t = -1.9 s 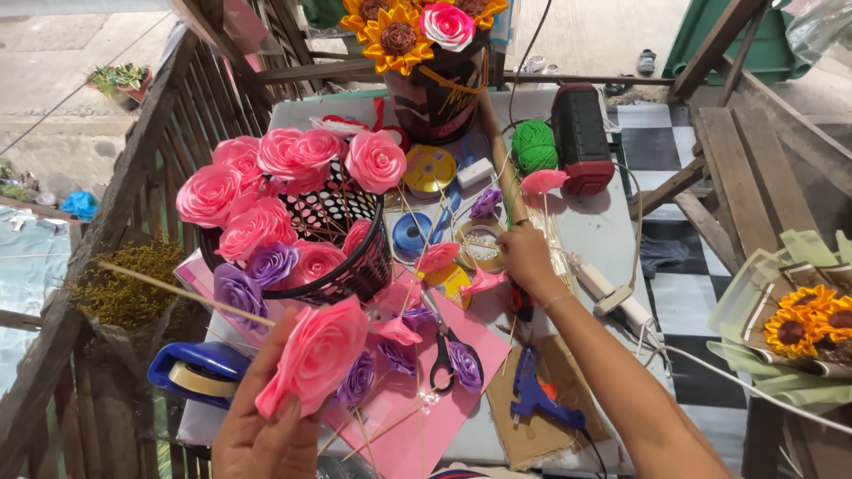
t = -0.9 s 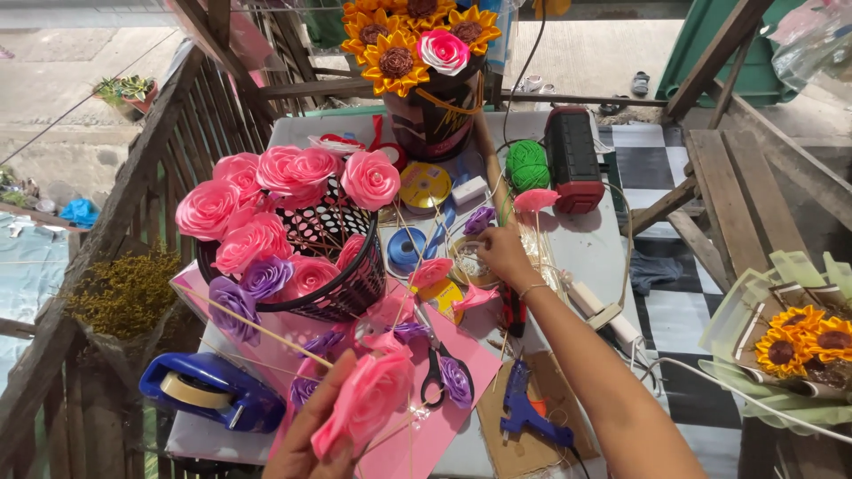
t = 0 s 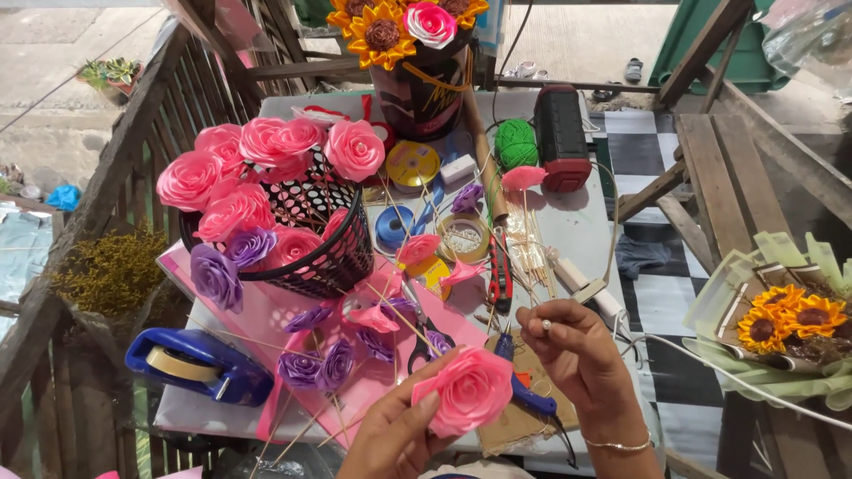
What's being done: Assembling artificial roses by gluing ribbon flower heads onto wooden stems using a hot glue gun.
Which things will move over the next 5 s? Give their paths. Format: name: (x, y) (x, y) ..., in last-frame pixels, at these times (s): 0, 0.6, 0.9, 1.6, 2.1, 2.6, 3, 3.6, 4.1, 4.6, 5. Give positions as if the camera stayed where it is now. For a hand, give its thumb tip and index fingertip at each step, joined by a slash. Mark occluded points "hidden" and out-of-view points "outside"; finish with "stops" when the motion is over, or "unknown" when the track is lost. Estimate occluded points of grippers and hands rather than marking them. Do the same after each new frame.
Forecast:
pink ribbon rose on a stick: (466, 391) (464, 372) (469, 378) (461, 376) (464, 365) (457, 361) (451, 351) (458, 351) (368, 434) (421, 267) (413, 266)
small white pearl bead: (546, 325) hidden hidden hidden hidden hidden (453, 346) (462, 349) hidden hidden hidden
left hand: (437, 399)/(457, 356) (439, 384)/(461, 349) (447, 393)/(462, 342) (434, 384)/(460, 372) (439, 380)/(449, 328) (436, 374)/(449, 325) (427, 363)/(447, 336) (434, 362)/(455, 343) (328, 378)/(416, 402) (419, 241)/(420, 247) (346, 185)/(346, 182)
right hand: (549, 333)/(541, 313) (501, 393)/(505, 377) (488, 392)/(488, 378) (488, 395)/(479, 377) (479, 383)/(471, 373) (493, 367)/(488, 365) (528, 431)/(525, 445) (483, 376)/(483, 378) (578, 410)/(590, 432) (554, 383)/(559, 387) (573, 376)/(583, 394)

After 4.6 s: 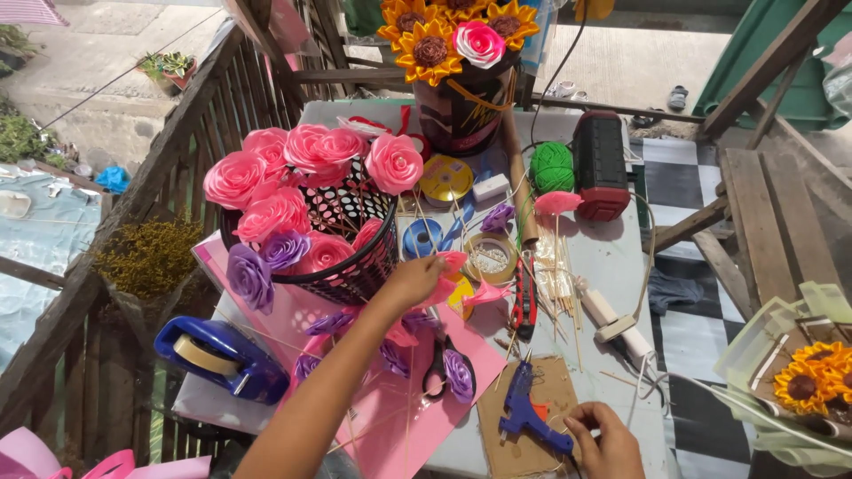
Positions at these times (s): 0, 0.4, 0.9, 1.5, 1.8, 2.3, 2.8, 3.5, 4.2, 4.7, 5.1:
blue hot glue gun: (523, 412) (523, 412) (523, 412) (523, 412) (523, 412) (523, 412) (527, 379) (571, 426) (550, 412) (607, 398) (531, 405)
pink ribbon rose on a stick: (307, 146) (307, 146) (307, 146) (307, 134) (312, 121) (269, 91) (513, 429) (484, 345) (490, 355) (467, 356) (430, 367)
left hand: (443, 258)/(443, 263) (378, 196)/(378, 193) (322, 153)/(321, 161) (310, 149)/(296, 173) (323, 127)/(331, 145) (283, 96)/(281, 103) (510, 454)/(542, 387) (455, 318)/(491, 316) (461, 322)/(501, 327) (439, 330)/(480, 326) (395, 344)/(441, 340)
right hand: (569, 419)/(573, 423) (589, 414)/(598, 434) (565, 432)/(576, 421) (553, 444)/(567, 398) (546, 449)/(558, 399) (548, 455)/(567, 400) (548, 400)/(566, 393) outside/(579, 450) (563, 456)/(573, 463) (632, 429)/(600, 443) (543, 410)/(544, 380)

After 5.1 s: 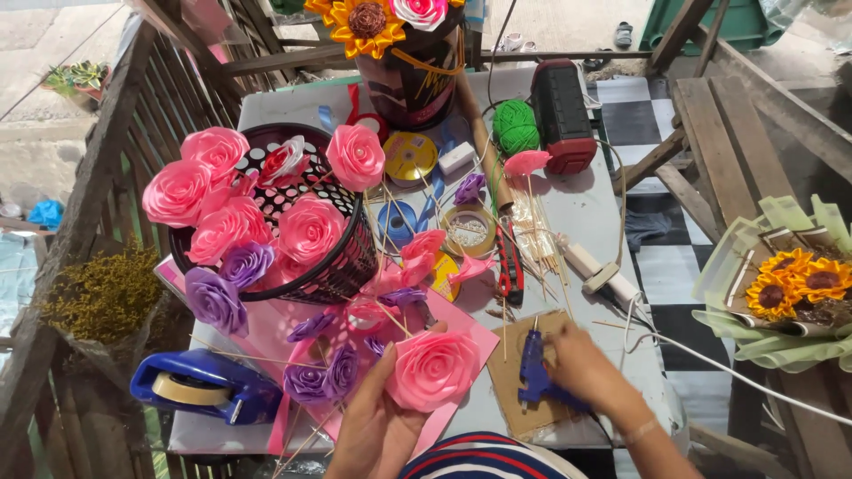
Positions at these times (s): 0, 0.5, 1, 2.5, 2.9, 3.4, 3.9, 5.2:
pink ribbon rose on a stick: (434, 370) (431, 379) (437, 368) (480, 342) (480, 345) (484, 347) (489, 353) (450, 286)
small white pearl bead: hidden hidden hidden (484, 342) (483, 347) (488, 350) hidden (456, 291)
left hand: (391, 348)/(437, 332) (388, 357)/(433, 343) (395, 344)/(439, 331) (438, 323)/(480, 304) (440, 327)/(483, 307) (442, 330)/(486, 312) (460, 338)/(488, 308) (405, 253)/(449, 248)
right hand: (547, 373)/(543, 344) (477, 230)/(475, 230) (498, 224)/(493, 216) (508, 353)/(503, 330) (500, 357)/(490, 335) (501, 367)/(495, 337) (505, 364)/(504, 349) (598, 441)/(601, 433)

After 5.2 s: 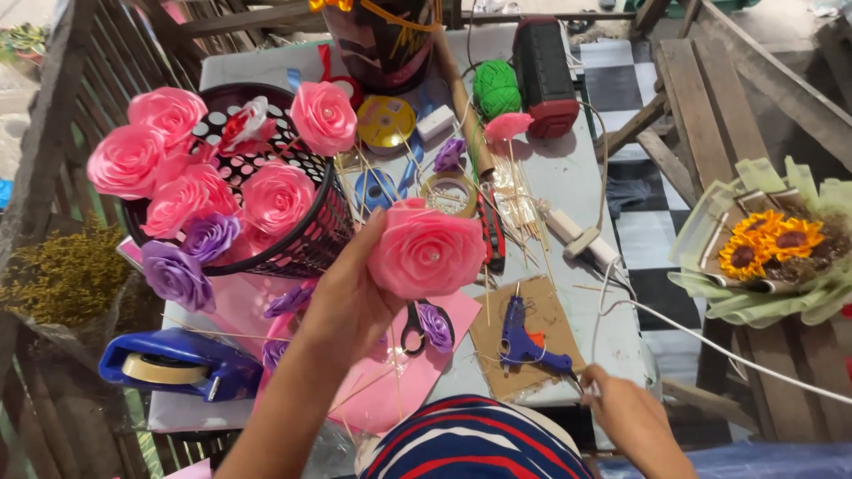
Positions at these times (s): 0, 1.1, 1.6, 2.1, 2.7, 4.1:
left hand: (380, 216)/(426, 211) (482, 351)/(491, 346) (513, 368)/(514, 373) (389, 340)/(390, 349) (472, 333)/(478, 325) (221, 132)/(218, 134)
right hand: (577, 399)/(581, 391) (522, 370)/(528, 357) (577, 353)/(572, 355) (690, 363)/(690, 359) (478, 347)/(480, 338) (512, 300)/(509, 277)

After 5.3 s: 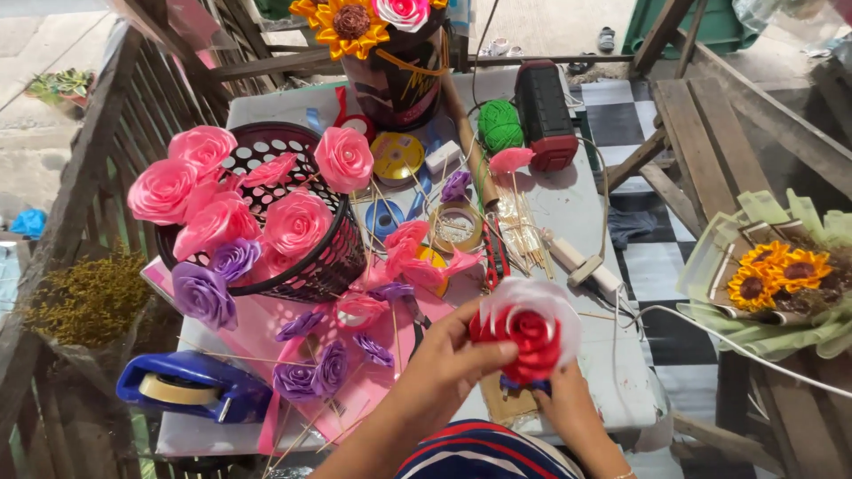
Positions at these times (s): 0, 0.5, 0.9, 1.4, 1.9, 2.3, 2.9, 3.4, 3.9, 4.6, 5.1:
blue hot glue gun: (526, 386) (584, 362) (585, 420) (586, 410) (604, 366) (533, 380) stops
red and white ribbon rose: (526, 330) (487, 313) (496, 322) (500, 324) (457, 315) (410, 341) (398, 377) (424, 345) (455, 327) (472, 330) (475, 331)
small white pearl bead: hidden hidden hidden hidden hidden hidden hidden hidden (521, 314) (487, 330) (490, 327)
left hand: (512, 350)/(519, 304) (465, 320)/(477, 288) (477, 333)/(481, 296) (484, 338)/(484, 299) (441, 336)/(442, 298) (388, 360)/(389, 320) (381, 394)/(376, 358) (406, 362)/(405, 325) (437, 343)/(439, 307) (462, 354)/(456, 311) (469, 347)/(471, 312)
right hand: (516, 380)/(509, 346) (569, 379)/(570, 359) (565, 449)/(577, 422) (567, 427)/(581, 416) (582, 383)/(579, 382) (532, 338)/(531, 342) (465, 224)/(462, 228) (489, 254)/(486, 244) (518, 318)/(514, 311) (491, 339)/(493, 328) (524, 330)/(513, 311)

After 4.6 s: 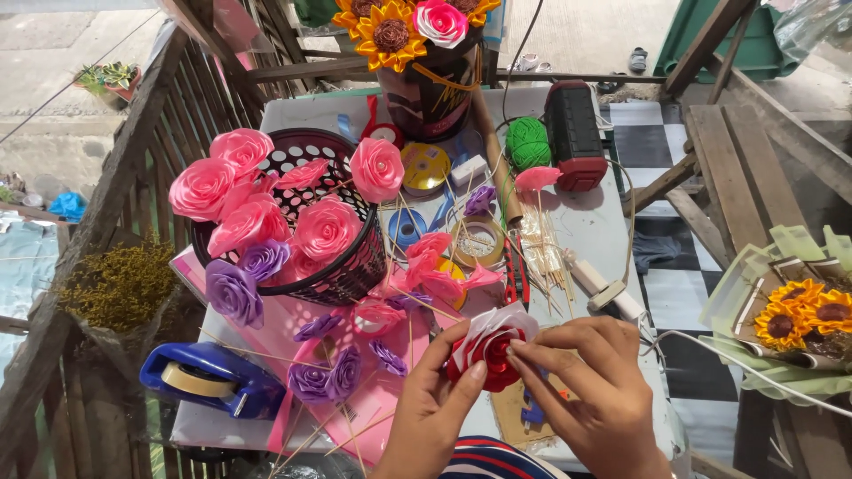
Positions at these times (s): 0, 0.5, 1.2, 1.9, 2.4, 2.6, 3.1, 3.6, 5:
red and white ribbon rose: (494, 347) (497, 348) (474, 322) (438, 317) (434, 332) stops
pink ribbon rose on a stick: (241, 152) (241, 152) (241, 152) (241, 152) (241, 152) (241, 152) (167, 55) (475, 293) (537, 322)
small white pearl bead: (510, 349) (511, 345) (481, 324) hidden hidden hidden hidden hidden hidden
left hand: (481, 369)/(477, 326) (489, 363)/(492, 327) (453, 335)/(461, 302) (450, 333)/(450, 320) (357, 264)/(359, 232) (214, 154)/(203, 131) (135, 61)/(133, 62) (440, 280)/(434, 282) (534, 357)/(520, 304)
right hand: (514, 358)/(517, 347) (547, 352)/(537, 331) (659, 381)/(649, 411) (684, 347)/(672, 354) (601, 410)/(621, 370) (592, 422)/(604, 385) unknown

